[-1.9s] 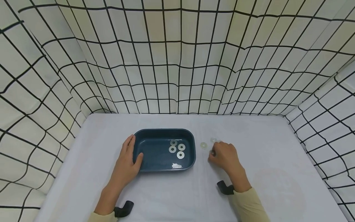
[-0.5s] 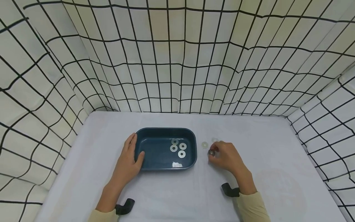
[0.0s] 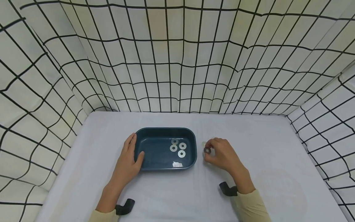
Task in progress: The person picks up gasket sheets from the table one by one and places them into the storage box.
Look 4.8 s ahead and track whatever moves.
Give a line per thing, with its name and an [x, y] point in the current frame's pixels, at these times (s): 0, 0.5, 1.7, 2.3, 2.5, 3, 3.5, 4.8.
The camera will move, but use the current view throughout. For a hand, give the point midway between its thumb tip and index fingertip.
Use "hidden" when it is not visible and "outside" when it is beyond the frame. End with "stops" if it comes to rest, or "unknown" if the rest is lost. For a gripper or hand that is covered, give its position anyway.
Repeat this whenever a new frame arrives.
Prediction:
silver metal washer: [207, 150] [204, 146] [182, 141] [169, 142] [167, 141] [160, 148] stops
right hand: [200, 151] [197, 146] [174, 141] [163, 141] [160, 141] [157, 136] [171, 135] [197, 142]

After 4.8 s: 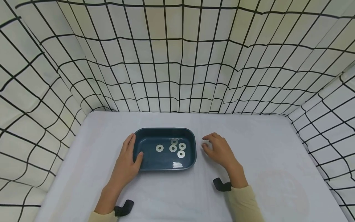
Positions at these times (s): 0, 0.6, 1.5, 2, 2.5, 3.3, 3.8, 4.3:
silver metal washer: [205, 145] [205, 145] [203, 147] [204, 149] [205, 151] [203, 149] [203, 145] [199, 141]
right hand: [197, 142] [196, 145] [197, 147] [198, 148] [198, 151] [196, 148] [196, 145] [192, 141]

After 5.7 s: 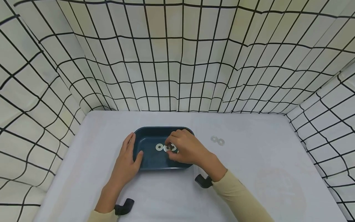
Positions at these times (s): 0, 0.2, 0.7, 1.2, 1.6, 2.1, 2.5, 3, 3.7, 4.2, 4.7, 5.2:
silver metal washer: [221, 142] [221, 142] [221, 142] [221, 142] [221, 142] [221, 142] [221, 142] [221, 142] [222, 143] [221, 144] [224, 146] [228, 152]
right hand: [161, 148] [161, 146] [174, 142] [188, 138] [197, 138] [203, 141] [210, 142] [213, 143] [213, 142] [214, 144] [216, 147] [220, 154]

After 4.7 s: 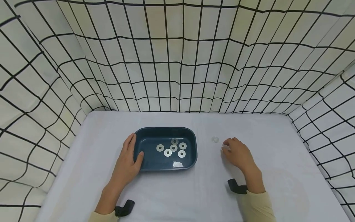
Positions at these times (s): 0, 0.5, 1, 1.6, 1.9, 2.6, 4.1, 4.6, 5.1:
silver metal washer: [225, 147] [229, 153] [227, 153] [227, 153] [228, 153] [213, 149] [191, 146] [182, 147] [177, 152]
right hand: [217, 147] [221, 154] [222, 154] [223, 156] [221, 154] [206, 150] [185, 146] [176, 148] [170, 153]

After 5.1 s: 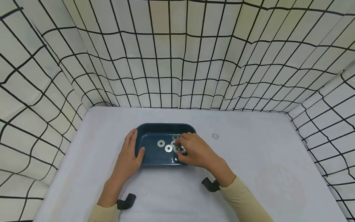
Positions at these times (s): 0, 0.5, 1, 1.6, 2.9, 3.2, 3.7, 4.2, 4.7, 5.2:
silver metal washer: [177, 149] [174, 156] stops
right hand: [171, 149] [169, 149] [180, 143] [193, 138] [207, 137] [208, 138] [210, 139] [210, 143] [209, 140] [204, 138]

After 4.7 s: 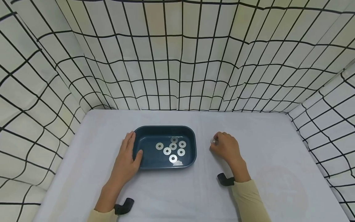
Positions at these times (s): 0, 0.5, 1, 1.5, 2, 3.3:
silver metal washer: [213, 142] [210, 140] [204, 140] [200, 139] [191, 136] [169, 132]
right hand: [208, 141] [203, 140] [198, 140] [193, 140] [185, 137] [162, 133]

